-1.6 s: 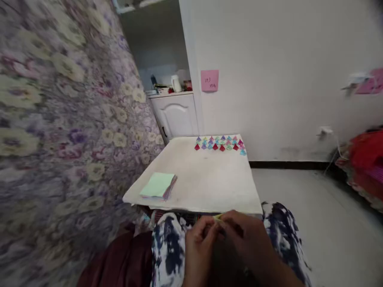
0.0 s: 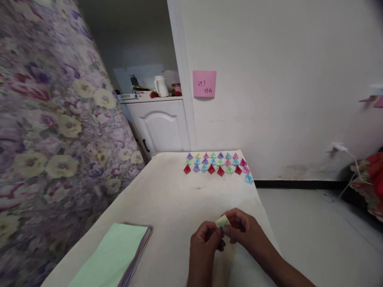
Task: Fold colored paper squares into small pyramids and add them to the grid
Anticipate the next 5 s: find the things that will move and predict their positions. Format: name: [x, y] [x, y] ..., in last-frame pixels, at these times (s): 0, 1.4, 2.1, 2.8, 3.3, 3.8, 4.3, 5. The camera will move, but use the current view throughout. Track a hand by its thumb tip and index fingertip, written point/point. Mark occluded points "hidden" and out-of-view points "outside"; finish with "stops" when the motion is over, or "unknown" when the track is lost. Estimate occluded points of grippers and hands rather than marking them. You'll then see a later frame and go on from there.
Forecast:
small yellow folded paper: [223, 222] [218, 225] [220, 227] [216, 227] [212, 230] [207, 224] [210, 228] [215, 229]
left hand: [222, 227]/[220, 234] [222, 227]/[221, 235] [222, 231]/[224, 238] [218, 232]/[222, 237] [212, 229]/[218, 233] [204, 226]/[209, 227] [207, 224]/[214, 226] [217, 233]/[217, 235]
right hand: [224, 227]/[223, 221] [223, 224]/[226, 225] [224, 230]/[226, 229] [225, 235]/[219, 241] [222, 240]/[211, 236] [223, 244]/[205, 228] [217, 230]/[218, 229] [219, 230]/[221, 231]

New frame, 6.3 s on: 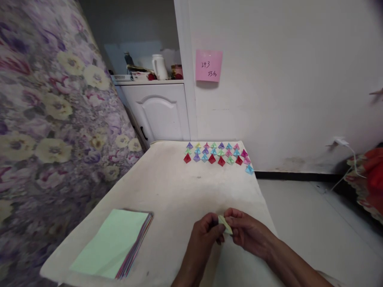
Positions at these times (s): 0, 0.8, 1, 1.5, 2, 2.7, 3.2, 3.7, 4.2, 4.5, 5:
left hand: [225, 225]/[225, 230] [223, 222]/[218, 225] [222, 221]/[218, 225] [221, 221]/[220, 225] [221, 219]/[219, 225] [222, 219]/[219, 219] [220, 217]/[220, 220] [219, 219]/[220, 223] [222, 220]/[222, 220] [222, 219]/[220, 218] [222, 219]/[219, 225]
right hand: [227, 220]/[229, 219] [224, 222]/[224, 227] [223, 226]/[223, 228] [224, 228]/[227, 228] [223, 226]/[226, 224] [224, 224]/[223, 219] [225, 220]/[227, 215] [226, 223]/[220, 225] [229, 219]/[225, 224] [230, 222]/[225, 226] [228, 227]/[228, 222]

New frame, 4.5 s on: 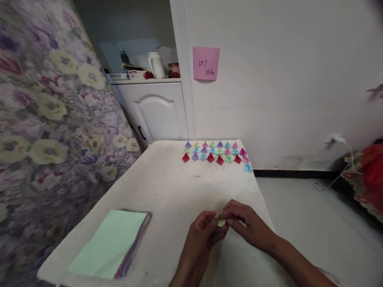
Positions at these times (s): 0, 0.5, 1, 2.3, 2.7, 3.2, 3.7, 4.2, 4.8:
small yellow folded paper: [220, 221] [221, 226] [221, 224] [223, 212] [221, 211] [221, 215] [220, 214] [221, 215] [223, 219]
right hand: [228, 221]/[223, 225] [226, 225]/[226, 221] [224, 220]/[222, 219] [227, 216]/[227, 217] [222, 218]/[224, 221] [224, 214]/[226, 217] [224, 214]/[225, 216] [227, 215]/[228, 219] [231, 213]/[230, 217]

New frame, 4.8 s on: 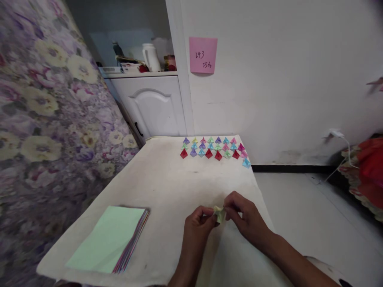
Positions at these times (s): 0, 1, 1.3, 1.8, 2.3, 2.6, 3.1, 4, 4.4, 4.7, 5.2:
small yellow folded paper: [220, 214] [221, 215] [222, 216] [221, 215] [220, 216] [218, 215] [218, 213] [215, 218] [215, 226] stops
left hand: [219, 214]/[216, 216] [217, 218]/[221, 221] [218, 218]/[221, 221] [218, 216]/[218, 219] [219, 217]/[220, 215] [216, 218]/[221, 215] [212, 220]/[217, 219] [210, 221]/[215, 219] [210, 224]/[214, 227] [212, 222]/[214, 225] [212, 220]/[214, 224]
right hand: [228, 208]/[227, 212] [229, 212]/[223, 210] [229, 212]/[224, 210] [229, 218]/[221, 217] [226, 215]/[223, 218] [227, 216]/[224, 220] [228, 217]/[226, 221] [224, 219]/[222, 222] [221, 223]/[221, 227] [218, 224]/[218, 229] [222, 224]/[220, 227]

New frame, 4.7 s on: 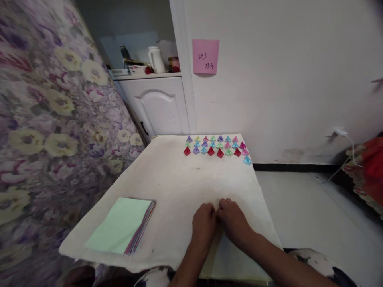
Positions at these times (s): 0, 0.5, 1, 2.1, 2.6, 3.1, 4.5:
left hand: [213, 213]/[215, 216] [213, 211]/[215, 215] [210, 208]/[214, 211] [219, 216]/[219, 221] [223, 213]/[222, 220] [214, 220]/[218, 216] [214, 221]/[218, 217]
right hand: [218, 215]/[218, 220] [222, 215]/[220, 218] [228, 207]/[225, 208] [232, 216]/[225, 219] [229, 213]/[228, 220] [231, 217]/[224, 220] [226, 211]/[221, 211]

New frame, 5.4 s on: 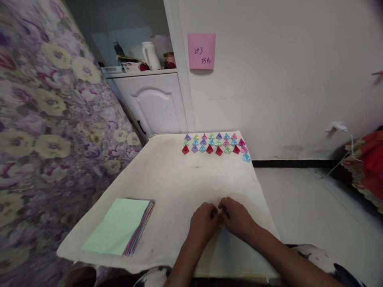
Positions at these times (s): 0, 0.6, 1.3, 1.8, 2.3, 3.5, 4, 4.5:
small yellow folded paper: [220, 211] [218, 211] [219, 214] [220, 214] [221, 216] [222, 220] [221, 216] [220, 215]
right hand: [227, 214]/[221, 210] [224, 212]/[214, 202] [222, 207]/[222, 208] [224, 207]/[224, 210] [226, 208]/[224, 210] [222, 207]/[223, 212] [221, 207]/[222, 210] [221, 207]/[220, 210]

